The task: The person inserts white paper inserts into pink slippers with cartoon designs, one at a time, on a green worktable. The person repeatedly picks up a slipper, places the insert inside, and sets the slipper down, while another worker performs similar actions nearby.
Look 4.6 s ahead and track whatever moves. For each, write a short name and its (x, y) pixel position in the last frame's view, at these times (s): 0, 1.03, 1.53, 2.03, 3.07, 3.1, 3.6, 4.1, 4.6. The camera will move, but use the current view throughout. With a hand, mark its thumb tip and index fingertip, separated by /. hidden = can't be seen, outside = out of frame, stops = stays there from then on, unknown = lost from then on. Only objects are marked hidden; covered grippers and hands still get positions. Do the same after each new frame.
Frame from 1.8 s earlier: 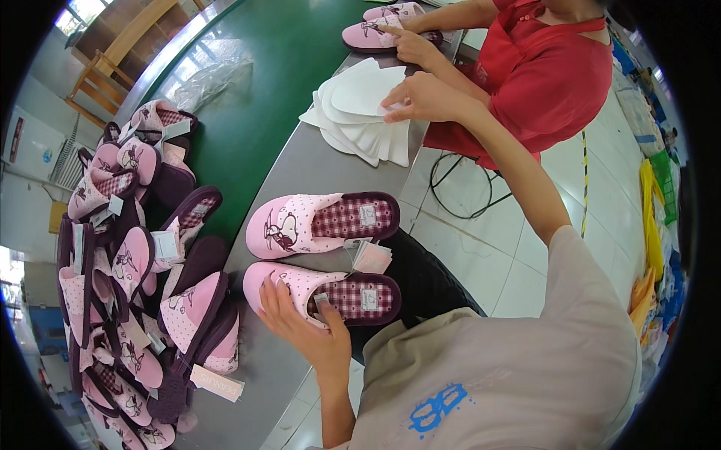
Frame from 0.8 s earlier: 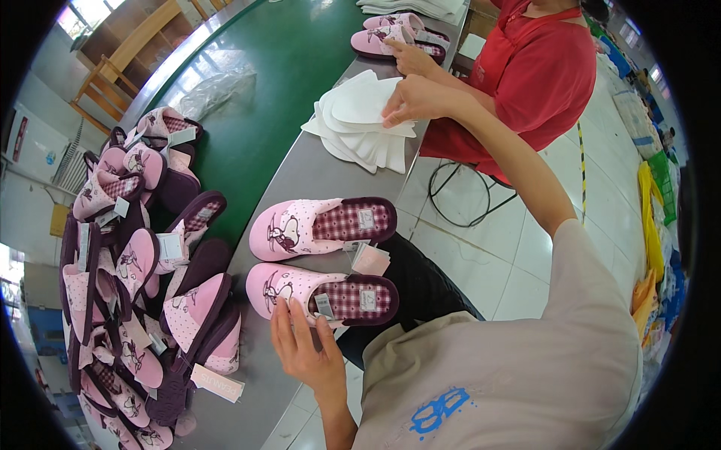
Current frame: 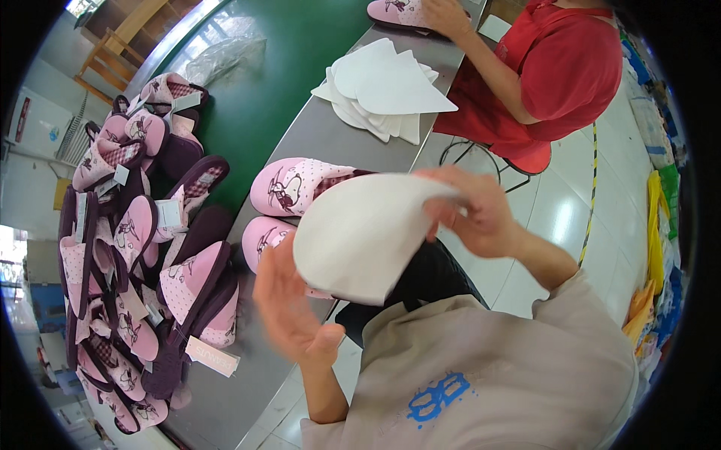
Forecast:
pink cartoon slipper: (310, 187) (310, 187) (310, 187) (320, 188) (334, 189) (332, 189) (331, 196) (323, 175) (319, 179)
white paper insert: (370, 234) (340, 316) (400, 197) (332, 184) (325, 180) (325, 180) hidden hidden hidden
left hand: (339, 320)/(265, 251) (351, 361)/(257, 289) (318, 241)/(282, 169) (315, 220)/(303, 155) (287, 189)/(284, 151) (279, 183)/(278, 155) (268, 177)/(267, 175) (276, 174)/(263, 171) (265, 174)/(249, 162)
right hand: (428, 201)/(407, 180) (416, 361)/(391, 329) (427, 223)/(418, 182) (334, 205)/(338, 185) (312, 216)/(322, 201) (312, 220)/(320, 204) (286, 228)/(273, 214) (290, 205)/(273, 190) (329, 218)/(331, 206)

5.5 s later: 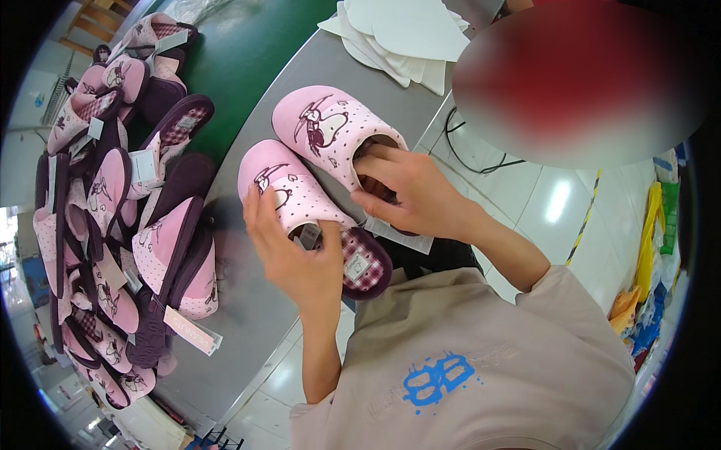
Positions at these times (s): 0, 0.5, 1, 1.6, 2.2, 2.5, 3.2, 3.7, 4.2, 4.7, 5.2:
pink cartoon slipper: (344, 141) (343, 142) (344, 142) (344, 142) (341, 145) (316, 16) outside outside outside outside hidden
pink cartoon slipper: (310, 214) (311, 213) (311, 214) (314, 214) (310, 212) (295, 89) outside outside outside outside hidden
pink cartoon slipper with tags: (169, 141) (169, 141) (169, 141) (169, 141) (169, 141) (169, 141) (159, 164) (173, 133) (306, 70) (286, 182) (275, 181)
pink cartoon slipper: (184, 182) (184, 182) (184, 182) (184, 182) (184, 182) (184, 182) (184, 182) (171, 187) (282, 142) (312, 108) (315, 117)
left hand: (320, 219)/(270, 186) (320, 223)/(281, 187) (314, 217)/(281, 186) (315, 211)/(289, 193) (305, 250)/(272, 199) (284, 299)/(253, 274) (287, 295)/(274, 288) (287, 291)/(274, 282) (265, 242)/(258, 171) (251, 196)/(275, 173) (300, 223)/(267, 187)
right hand: (359, 199)/(354, 176) (356, 186)/(355, 173) (346, 169)/(353, 164) (351, 175)/(351, 161) (335, 216)/(335, 178) (308, 63)/(307, 46) (205, 142)/(199, 131) (231, 119)/(235, 106) (386, 108)/(387, 75) (362, 208)/(347, 159) (361, 183)/(358, 127)

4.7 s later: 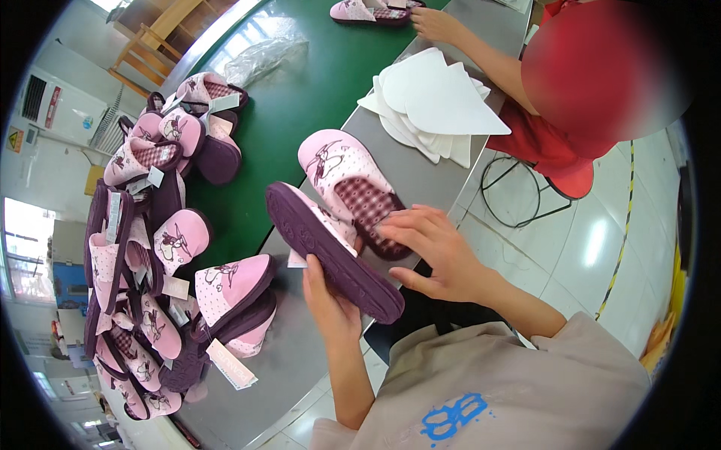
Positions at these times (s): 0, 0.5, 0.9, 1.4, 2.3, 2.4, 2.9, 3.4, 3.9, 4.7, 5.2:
pink cartoon slipper with tags: (332, 250) (323, 250) (332, 257) (337, 254) (358, 252) (358, 252) (358, 252) (358, 252) (354, 249) (336, 241) (328, 240)
pink cartoon slipper: (355, 191) (357, 195) (372, 188) (385, 180) stops
white paper insert: (451, 103) (451, 103) (451, 103) (451, 103) (472, 121) (460, 172) (402, 333) (382, 325) (392, 282) (345, 238) hidden
left hand: (302, 259)/(322, 239) (343, 285)/(315, 251) (326, 278)/(314, 259) (330, 277)/(297, 269) (348, 272)/(312, 249) (346, 293)/(306, 262) (381, 358)/(352, 262) (344, 349)/(298, 272) (348, 254)/(337, 208) (287, 206)/(305, 201) (291, 205)/(307, 200)
right hand: (396, 274)/(384, 233) (397, 251)/(395, 202) (420, 244)/(418, 191) (446, 187)/(442, 157) (500, 162)/(489, 142) (495, 206)/(484, 194) (421, 289)/(405, 327) (408, 354)/(410, 303) (415, 301)/(417, 285) (348, 260)/(350, 240) (335, 242)/(333, 231)

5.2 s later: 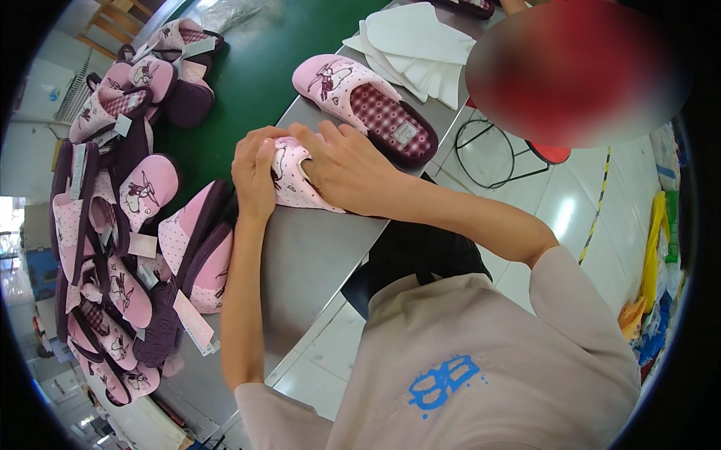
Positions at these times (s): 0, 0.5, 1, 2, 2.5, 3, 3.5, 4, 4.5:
pink cartoon slipper with tags: (306, 178) (344, 180) (353, 191) (332, 176) (355, 186) stops
left hand: (267, 140)/(283, 137) (285, 147)/(293, 141) (260, 173)/(261, 166) (284, 133)/(280, 122) (347, 176)/(332, 143) (340, 188)/(316, 143) (329, 178)/(305, 140) (316, 173)/(299, 146) (340, 185)/(314, 160)
right hand: (313, 180)/(312, 169) (335, 221)/(336, 193) (340, 224)/(325, 216) (363, 64)/(372, 58) (376, 74)/(387, 54) (386, 66)/(392, 50) (388, 59)/(394, 52) (395, 61)/(401, 51) (404, 62)/(414, 56)

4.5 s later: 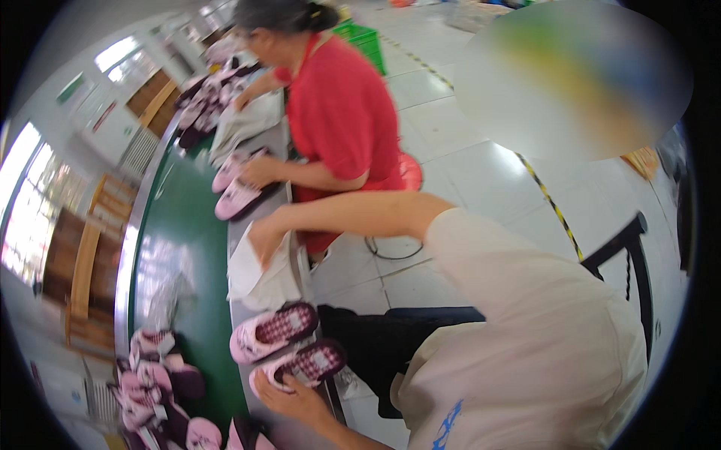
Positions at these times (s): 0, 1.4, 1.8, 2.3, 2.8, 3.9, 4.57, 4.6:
white paper insert: (250, 261) (280, 319) (302, 340) (304, 357) (277, 392) (277, 372) (277, 356) (276, 354)
left hand: (285, 377)/(265, 374) (292, 366)/(247, 362) (312, 371)/(279, 362) (347, 394)/(318, 366) (309, 409)/(246, 388) (296, 396)/(256, 384) (321, 377)/(255, 360) (312, 374)/(253, 356)
right hand: (268, 271)/(271, 258) (339, 326)/(331, 319) (367, 311)/(364, 314) (346, 310)/(334, 314) (347, 347)/(340, 361) (348, 330)/(331, 336) (342, 343)/(320, 339) (339, 337)/(318, 332)

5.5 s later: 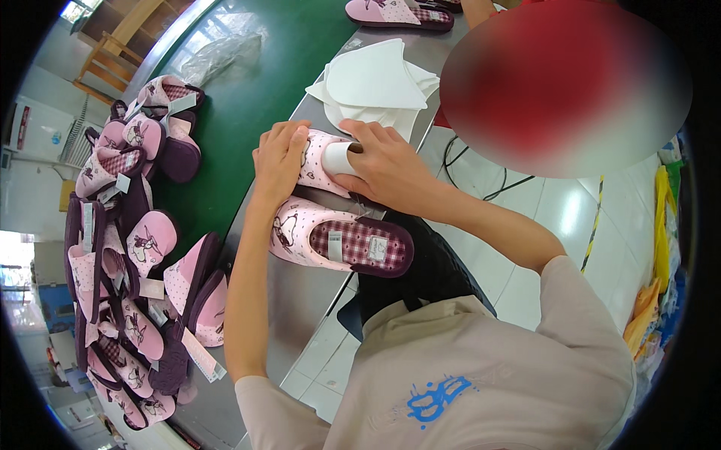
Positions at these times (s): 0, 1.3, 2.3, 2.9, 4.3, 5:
pink cartoon slipper with tags: (340, 238) (340, 238) (340, 238) (340, 238) (275, 160) (285, 14)
pink cartoon slipper: (332, 164) (331, 156) (329, 158) (346, 171) (283, 88) outside
pink cartoon slipper: (190, 278) (190, 278) (190, 278) (190, 278) (190, 278) (208, 277)
left hand: (301, 130)/(308, 126) (306, 122)/(302, 124) (267, 126)/(270, 126) (270, 148)/(280, 157) (185, 270)/(162, 248) (215, 273)/(192, 252)
right hand: (340, 178)/(353, 159) (328, 152)/(330, 144) (321, 181)/(326, 170) (299, 220)/(285, 207) (280, 137)/(303, 121) (326, 195)/(322, 186)

